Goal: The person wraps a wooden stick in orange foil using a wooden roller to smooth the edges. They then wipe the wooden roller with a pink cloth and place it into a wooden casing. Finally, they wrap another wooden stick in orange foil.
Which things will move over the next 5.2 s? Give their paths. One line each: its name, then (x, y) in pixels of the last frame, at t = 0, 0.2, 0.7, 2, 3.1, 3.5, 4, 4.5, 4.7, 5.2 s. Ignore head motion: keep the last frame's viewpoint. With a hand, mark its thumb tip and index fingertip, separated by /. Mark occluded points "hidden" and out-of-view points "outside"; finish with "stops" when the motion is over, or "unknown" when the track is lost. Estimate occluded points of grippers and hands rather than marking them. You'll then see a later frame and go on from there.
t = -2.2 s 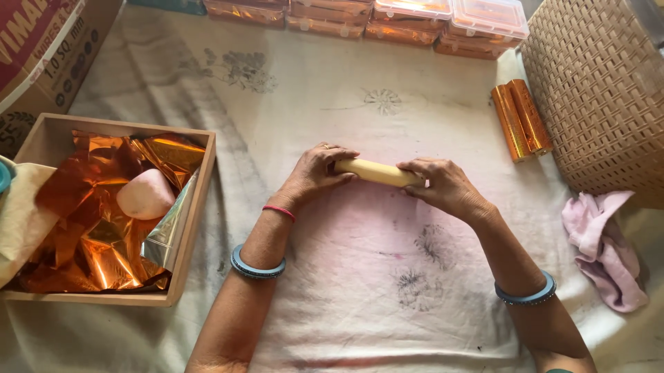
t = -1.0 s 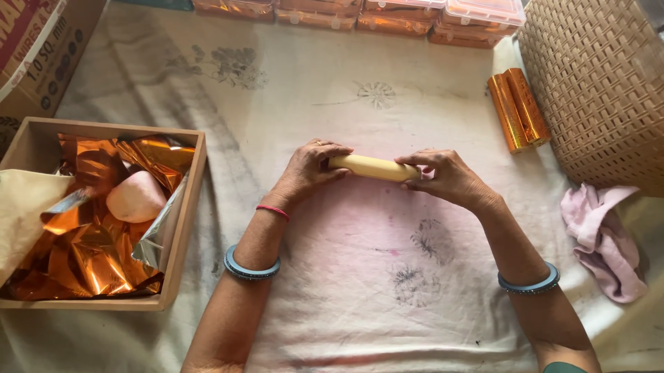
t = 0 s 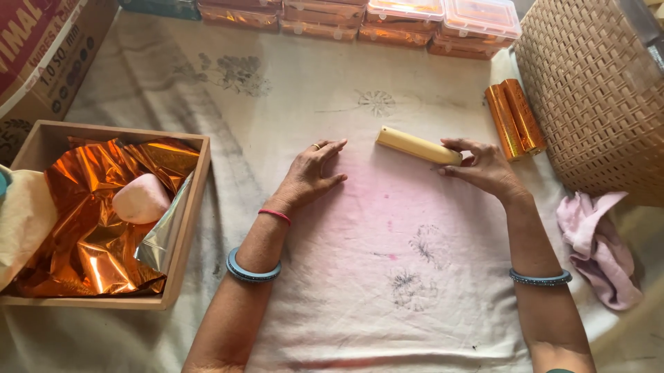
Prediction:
orange and silver foil sheet: hidden hidden hidden hidden (179, 230) (184, 230) (182, 228) (176, 226) (171, 219) (173, 213)
left hand: (345, 179)/(348, 139) (341, 178)/(340, 143) (347, 256)/(347, 226) (204, 256)/(201, 237) (152, 221)/(153, 207) (170, 235)/(178, 235) (169, 233)/(173, 241) (152, 232)/(161, 226) (158, 226)/(164, 222) (132, 227)/(135, 220)
right hand: (440, 173)/(443, 143) (434, 172)/(442, 136) (459, 137)/(468, 126) (477, 161)/(477, 156) (205, 225)/(186, 205) (205, 231)/(186, 211) (208, 230)/(193, 215) (199, 225)/(196, 209) (190, 228)/(170, 188) (202, 199)/(194, 194)

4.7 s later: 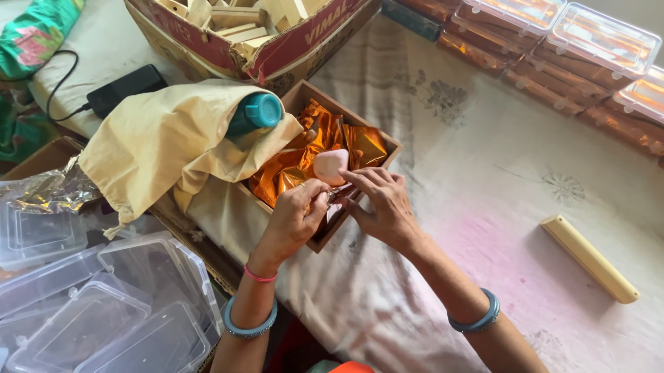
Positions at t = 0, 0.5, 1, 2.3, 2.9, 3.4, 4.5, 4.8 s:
orange and silver foil sheet: (334, 193) (337, 189) (351, 192) (465, 197) (512, 211) (488, 296) (516, 278) (540, 297)
left hand: (325, 194)/(328, 192) (313, 187)/(317, 183) (342, 185)/(337, 152) (408, 195)/(403, 166) (474, 206)/(474, 183) (472, 252)/(488, 199) (537, 331)/(544, 302) (507, 285)/(509, 287)
right hand: (341, 206)/(344, 169) (357, 186)/(353, 180) (377, 203)/(375, 194) (510, 243)/(506, 238) (506, 263)/(513, 261) (573, 282)/(572, 276) (606, 289)/(610, 280) (640, 293)/(644, 285)

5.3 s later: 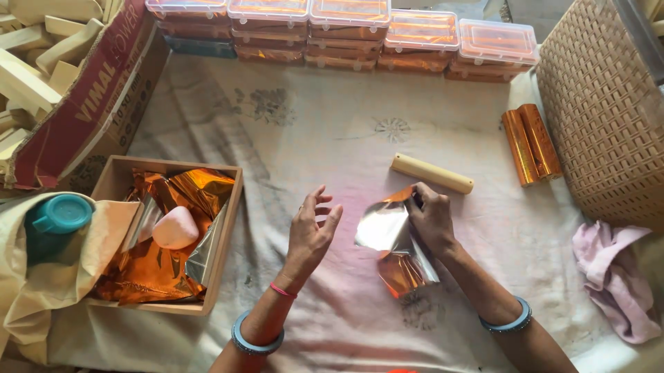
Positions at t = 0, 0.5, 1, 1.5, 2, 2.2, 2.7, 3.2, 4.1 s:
orange and silver foil sheet: (395, 241) (400, 209) (377, 210) (375, 197) (376, 197) (374, 198) (375, 213) (367, 217) (375, 216)
left hand: (342, 209)/(326, 187) (369, 212)/(358, 195) (370, 211)/(361, 192) (351, 191)/(348, 186) (353, 188)/(348, 172) (353, 187)/(347, 172) (351, 187)/(338, 165) (348, 190)/(339, 164) (342, 190)/(334, 160)
right hand: (407, 193)/(407, 189) (395, 200)/(403, 199) (398, 197)/(401, 199) (404, 192)/(407, 192) (388, 201)/(394, 182) (374, 220)/(388, 174) (397, 262)/(387, 260) (382, 216)/(376, 200) (361, 213)/(366, 175)

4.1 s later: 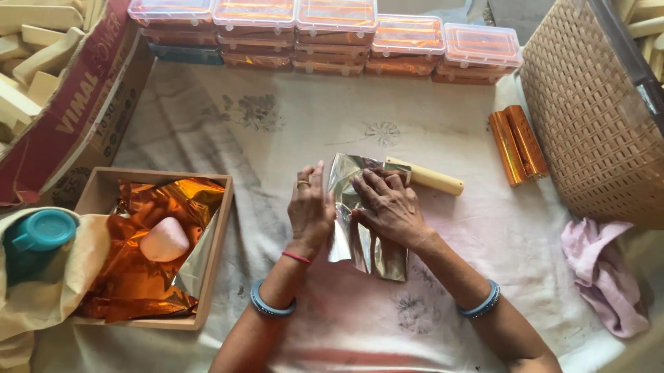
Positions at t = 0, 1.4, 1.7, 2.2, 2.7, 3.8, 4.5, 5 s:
pale wooden stick: (424, 176) (420, 166) (418, 168) (417, 170) (414, 170) (368, 180) (367, 177) (363, 175)
orange and silver foil sheet: (366, 218) (370, 204) (367, 203) (370, 203) (371, 204) (363, 208) stops
left hand: (333, 193)/(324, 163) (387, 225)/(379, 183) (387, 225)/(379, 183) (393, 224)/(379, 183) (394, 222)/(380, 184) (377, 225)/(378, 185) (340, 191)/(331, 167) (338, 190)/(323, 160)
right hand: (352, 215)/(356, 177) (426, 182)/(428, 160) (421, 185)/(426, 157) (421, 183)/(429, 171) (419, 186)/(423, 164) (385, 190)/(378, 164) (377, 189)/(375, 165) (377, 189)/(379, 167)

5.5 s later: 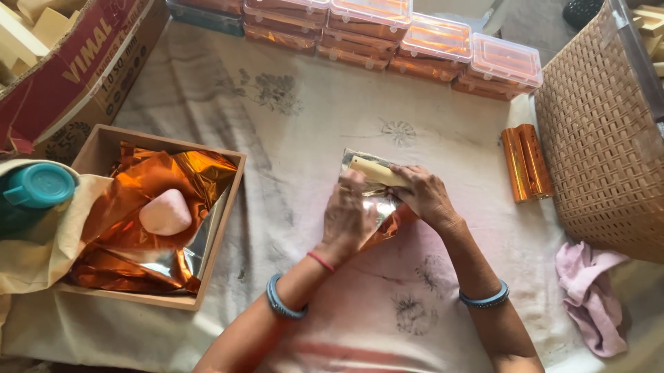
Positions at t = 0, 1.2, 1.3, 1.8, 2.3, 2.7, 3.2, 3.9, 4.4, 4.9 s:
pale wooden stick: (386, 175) (379, 184) (379, 184) (380, 184) (380, 185) (380, 184) (385, 186) (385, 187) stops
left hand: (373, 203)/(360, 170) (389, 249)/(380, 205) (388, 249)/(380, 205) (376, 245)/(380, 204) (392, 258)/(394, 224) (372, 189)/(375, 173) (365, 192)/(373, 174) (365, 194)/(373, 176) (359, 196)/(373, 177) (368, 205)/(379, 186)
right hand: (392, 190)/(392, 166) (390, 197)/(384, 174) (390, 199)/(384, 173) (388, 197)/(387, 173) (386, 198)/(387, 174) (384, 196)/(385, 174) (423, 166)/(422, 157) (407, 173)/(409, 172) (404, 178)/(399, 173) (406, 198)/(398, 189)

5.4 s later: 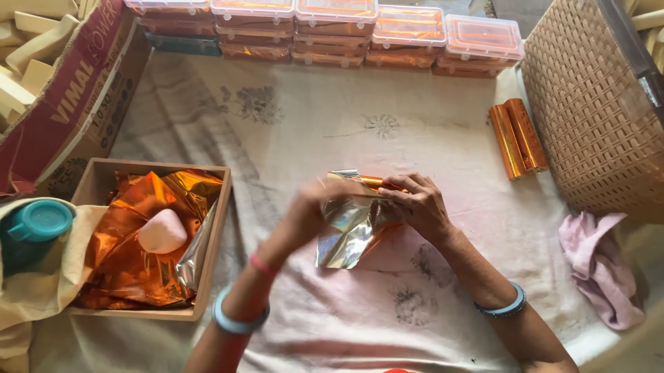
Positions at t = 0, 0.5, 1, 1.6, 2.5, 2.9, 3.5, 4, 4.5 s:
orange and silver foil sheet: (358, 213) (359, 215) (357, 214) (360, 194) (361, 206) (363, 214) (365, 204) (362, 192) (366, 194)
left hand: (345, 203)/(356, 190) (338, 178)/(353, 169) (325, 182)/(326, 182) (309, 188)/(312, 187) (357, 191)/(350, 184) (356, 198)/(352, 186) (347, 200)/(342, 181) (324, 192)/(326, 184) (346, 173)/(334, 143)
right hand: (387, 202)/(381, 190) (390, 204)/(381, 192) (389, 199)/(380, 190) (391, 197)/(382, 194) (389, 199)/(381, 195) (390, 195)/(396, 193) (392, 200)/(390, 180) (402, 196)/(393, 185) (396, 199)/(393, 181)

